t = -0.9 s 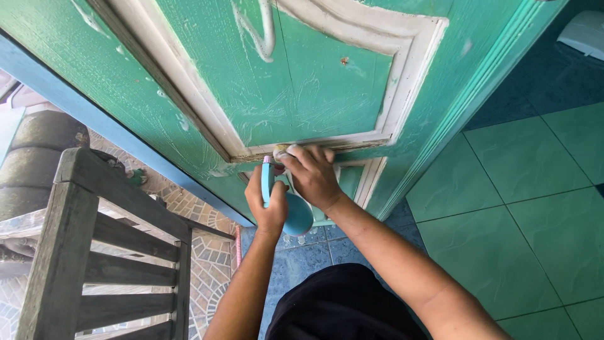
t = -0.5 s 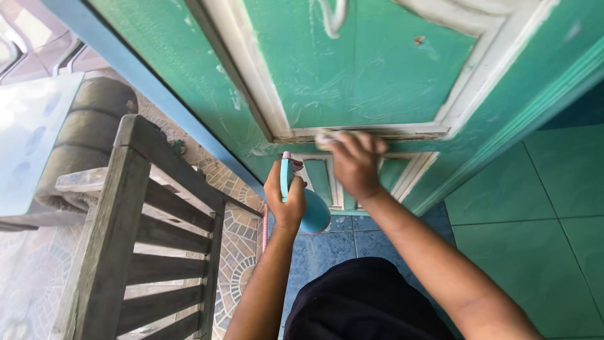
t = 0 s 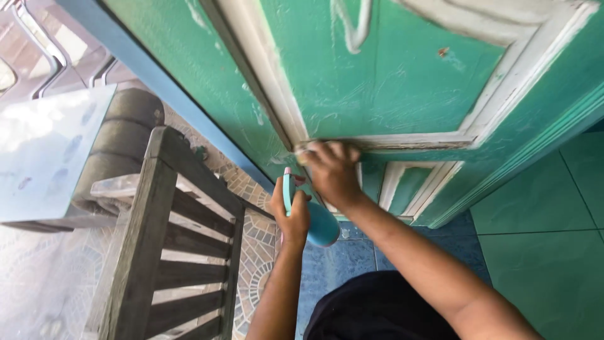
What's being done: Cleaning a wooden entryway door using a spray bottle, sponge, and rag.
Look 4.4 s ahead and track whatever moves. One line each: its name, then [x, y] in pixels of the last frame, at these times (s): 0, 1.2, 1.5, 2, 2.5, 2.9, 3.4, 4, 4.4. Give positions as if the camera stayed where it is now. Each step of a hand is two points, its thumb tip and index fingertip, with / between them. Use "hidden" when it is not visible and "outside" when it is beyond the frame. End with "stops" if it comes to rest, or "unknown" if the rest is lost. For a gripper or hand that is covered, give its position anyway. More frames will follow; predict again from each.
blue spray bottle: [313, 215] [400, 205] [412, 209] [468, 188] [503, 182] [458, 170] [344, 156] [291, 158] [293, 206]
yellow sponge: [304, 152] [519, 131] [478, 167] [514, 151] outside [559, 81] [328, 3] [261, 29] [302, 144]
left hand: [298, 190]/[297, 173] [404, 188]/[409, 172] [418, 193]/[425, 176] [480, 175]/[495, 154] [520, 162]/[539, 140] [471, 147]/[481, 126] [339, 133]/[340, 109] [277, 133]/[275, 107] [279, 177]/[278, 161]
right hand: [318, 161]/[304, 149] [524, 142]/[528, 135] [491, 170]/[493, 166] [523, 158]/[518, 157] outside [552, 102]/[561, 96] [355, 34]/[345, 29] [294, 51]/[276, 43] [316, 150]/[308, 148]

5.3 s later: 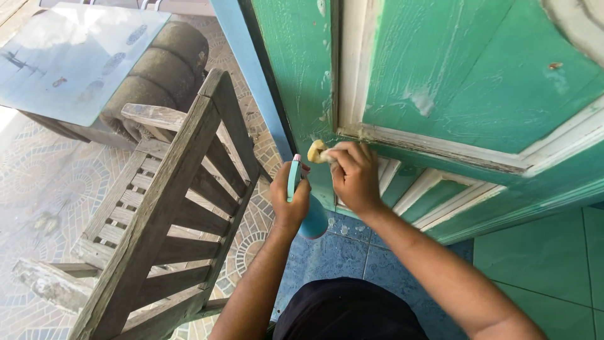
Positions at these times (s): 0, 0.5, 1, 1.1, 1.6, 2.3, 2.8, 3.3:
blue spray bottle: [308, 206] [309, 224] [316, 186] [304, 161] [308, 148] outside hidden hidden
yellow sponge: [320, 152] [334, 181] [326, 129] [306, 91] [302, 77] [285, 57] hidden hidden
left hand: [302, 178]/[304, 168] [305, 207]/[304, 183] [315, 168]/[316, 150] [302, 142]/[301, 119] [306, 128]/[292, 101] outside/[348, 273] unknown
right hand: [333, 160]/[328, 153] [342, 178]/[330, 171] [320, 138]/[321, 125] [304, 106]/[307, 92] [311, 93]/[311, 75] [294, 64]/[271, 53] unknown

